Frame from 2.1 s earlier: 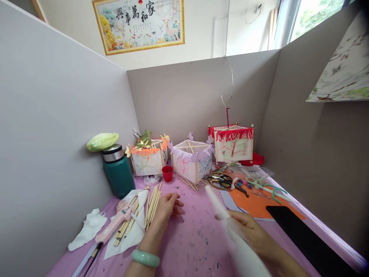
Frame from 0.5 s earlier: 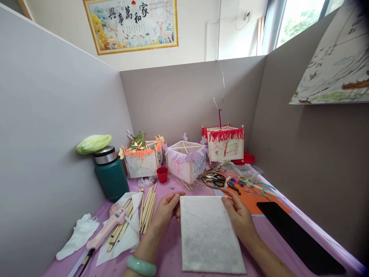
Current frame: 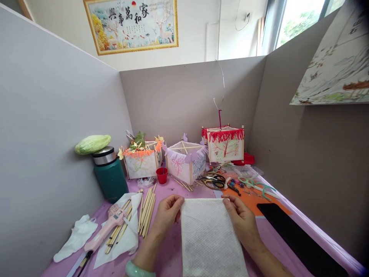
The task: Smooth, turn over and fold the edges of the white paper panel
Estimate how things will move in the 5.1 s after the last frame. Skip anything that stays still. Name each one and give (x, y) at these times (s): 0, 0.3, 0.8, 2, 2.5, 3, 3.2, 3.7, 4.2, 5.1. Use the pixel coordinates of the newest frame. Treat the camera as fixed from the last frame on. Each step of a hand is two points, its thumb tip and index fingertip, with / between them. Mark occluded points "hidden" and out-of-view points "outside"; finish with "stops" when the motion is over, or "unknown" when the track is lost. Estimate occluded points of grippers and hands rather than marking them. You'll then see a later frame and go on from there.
white paper panel: (209, 239) (208, 241) (206, 238) (183, 213) (187, 209) (195, 196) (195, 198) (196, 205) (195, 194) (215, 197)
right hand: (224, 200)/(222, 199) (222, 201)/(220, 202) (218, 202)/(218, 206) (208, 213)/(206, 212) (207, 219)/(214, 227) (215, 214)/(216, 214) (218, 215)/(219, 218) (218, 216)/(215, 217) (216, 212)/(213, 209) (217, 211)/(217, 216)

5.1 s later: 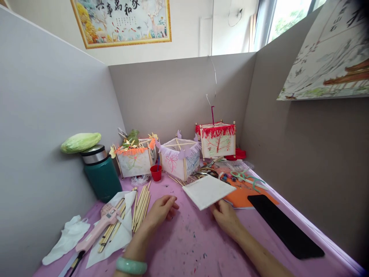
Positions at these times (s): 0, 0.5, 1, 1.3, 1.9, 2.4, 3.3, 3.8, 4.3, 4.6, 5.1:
white paper panel: (208, 191) (206, 186) (188, 216) (190, 221) (192, 209) (193, 209) (194, 193) (209, 230) (281, 228) (204, 250) (195, 208)
left hand: (177, 195)/(178, 200) (186, 203)/(185, 199) (167, 187)/(173, 189) (169, 191)/(171, 191) (178, 202)/(177, 190) (169, 191)/(168, 202) (180, 205)/(178, 212) (165, 185)/(173, 200) (168, 187)/(172, 199) (171, 190)/(173, 201) (170, 188)/(176, 197)
right hand: (210, 204)/(210, 209) (206, 199)/(207, 206) (206, 211)/(197, 198) (206, 207)/(199, 191) (211, 202)/(203, 189) (209, 203)/(204, 199) (210, 198)/(210, 203) (217, 201)/(216, 210) (212, 215)/(207, 232) (199, 218)/(202, 222) (209, 198)/(208, 201)

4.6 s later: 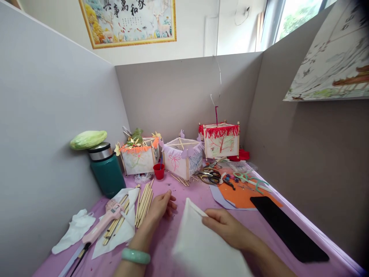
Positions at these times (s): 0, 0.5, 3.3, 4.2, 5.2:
white paper panel: (205, 248) (197, 207) (189, 192) (192, 192) (195, 219)
right hand: (200, 217)/(203, 221) (210, 197)/(210, 200) (209, 197)/(208, 205) (214, 208)/(214, 211) (213, 196)/(213, 203)

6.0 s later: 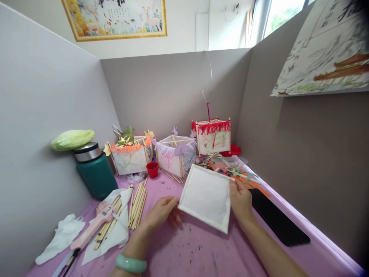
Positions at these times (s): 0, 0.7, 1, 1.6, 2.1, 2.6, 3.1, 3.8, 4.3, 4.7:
white paper panel: (206, 197) (192, 178) (189, 178) (191, 188) (182, 179) (187, 179) (185, 180) (183, 194) (193, 226) (196, 247)
left hand: (181, 197)/(181, 208) (176, 196)/(174, 198) (177, 196)/(172, 200) (187, 209)/(183, 213) (185, 199)/(181, 210) (193, 206)/(193, 211) (190, 204)/(189, 208) (166, 184)/(169, 183) (173, 189)/(175, 191) (184, 212)/(185, 218)
right hand: (230, 181)/(232, 190) (204, 195)/(203, 196) (202, 198)/(204, 200) (196, 206)/(200, 209) (197, 199)/(199, 203) (195, 201)/(197, 208) (198, 198)/(200, 203) (199, 200)/(201, 202) (203, 193)/(203, 200) (197, 204)/(198, 207)

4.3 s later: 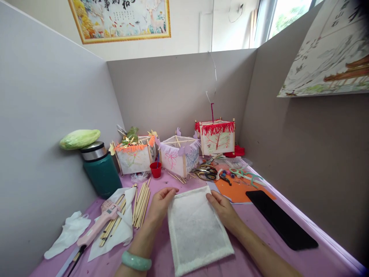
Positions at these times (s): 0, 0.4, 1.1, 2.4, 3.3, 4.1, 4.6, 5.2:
white paper panel: (197, 227) (200, 248) (200, 252) (201, 251) (193, 197) (195, 217) (185, 202) (192, 213)
left hand: (177, 189)/(179, 192) (188, 212)/(189, 218) (188, 211)/(186, 219) (188, 212)/(189, 219) (175, 191)/(174, 195) (174, 189)/(170, 198) (164, 184)/(167, 190) (169, 201)/(175, 189)
right hand: (207, 194)/(207, 202) (201, 205)/(202, 208) (200, 207)/(201, 210) (200, 206)/(202, 209) (211, 194)/(215, 199) (209, 195)/(219, 205) (205, 199)/(213, 208) (217, 198)/(209, 195)

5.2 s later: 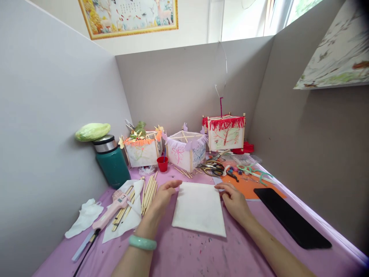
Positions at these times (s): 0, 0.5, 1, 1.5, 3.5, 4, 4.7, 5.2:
white paper panel: (199, 206) (201, 213) (200, 214) (198, 218) (197, 223) (197, 223) (197, 223) (198, 219)
left hand: (177, 194)/(182, 182) (181, 190)/(179, 184) (178, 190)/(178, 183) (178, 194)/(180, 185) (181, 184)/(181, 185) (176, 187)/(180, 184) (178, 195)/(181, 193) (175, 196)/(181, 196)
right hand: (224, 193)/(216, 189) (218, 192)/(216, 187) (214, 192)/(213, 187) (214, 193)/(212, 190) unknown

